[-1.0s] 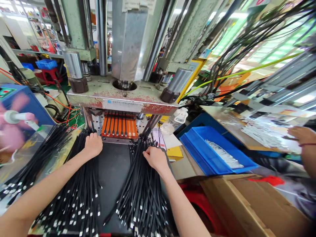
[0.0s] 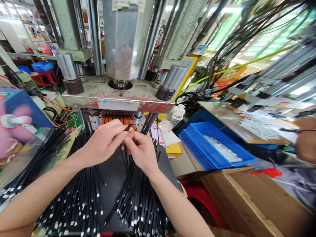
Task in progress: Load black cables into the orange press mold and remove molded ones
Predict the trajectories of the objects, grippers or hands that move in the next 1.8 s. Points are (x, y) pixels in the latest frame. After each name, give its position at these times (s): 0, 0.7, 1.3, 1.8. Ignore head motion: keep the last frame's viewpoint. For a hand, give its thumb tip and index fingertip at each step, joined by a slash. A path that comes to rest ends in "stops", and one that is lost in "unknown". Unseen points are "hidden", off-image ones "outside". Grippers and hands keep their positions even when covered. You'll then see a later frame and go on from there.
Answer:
black cable: (121, 146) (126, 135) (130, 123) (129, 128)
black cable: (126, 151) (130, 135) (134, 123) (133, 127)
left hand: (127, 132)/(121, 143) (136, 116)/(133, 117) (126, 140)/(133, 135) (131, 126)/(133, 122)
right hand: (123, 136)/(124, 146) (122, 149)/(121, 151) (130, 117)/(130, 123) (131, 127)/(132, 122)

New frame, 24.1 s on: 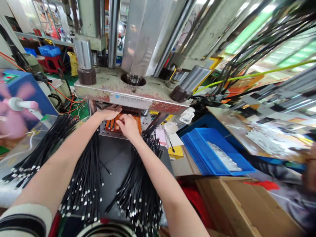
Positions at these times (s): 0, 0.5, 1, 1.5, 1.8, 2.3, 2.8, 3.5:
black cable: hidden hidden (127, 150) (125, 125) (123, 114) (117, 115) (117, 123) (124, 119)
black cable: hidden (149, 162) (141, 153) (128, 125) (126, 114) (120, 115) (122, 123) (127, 119)
left hand: (120, 110)/(121, 108) (124, 148)/(122, 148) (131, 141)/(135, 143) (134, 109)/(129, 111) (124, 117)/(123, 111) (118, 131)/(123, 124) (123, 113)/(124, 109) (111, 130)/(113, 133)
right hand: (120, 121)/(121, 121) (150, 151)/(150, 155) (137, 141)/(138, 143) (121, 141)/(118, 142) (121, 116)/(120, 118) (123, 116)/(122, 115) (126, 121)/(125, 121) (133, 144)/(133, 145)

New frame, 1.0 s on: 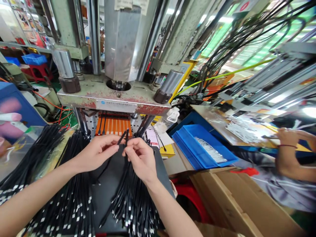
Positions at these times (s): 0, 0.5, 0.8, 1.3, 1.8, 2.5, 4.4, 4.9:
black cable: (111, 157) (109, 132) (110, 120) (105, 121) (107, 129) (109, 126) stops
black cable: (125, 158) (113, 131) (114, 120) (109, 121) (112, 128) (113, 126) stops
black cable: hidden hidden hidden hidden hidden (92, 150) (120, 126) (117, 125)
black cable: hidden hidden hidden hidden hidden (122, 160) (123, 127) (121, 125)
left hand: (119, 146)/(124, 149) (118, 115)/(114, 118) (110, 123)/(110, 117) (109, 137)/(114, 130) (113, 118)/(114, 115) (100, 138)/(102, 140) unknown
right hand: (125, 146)/(126, 148) (111, 147)/(108, 149) (111, 121)/(110, 124) (113, 121)/(112, 120) (116, 126)/(115, 126) (123, 149)/(123, 150) (119, 124)/(120, 126) (142, 153)/(144, 157)

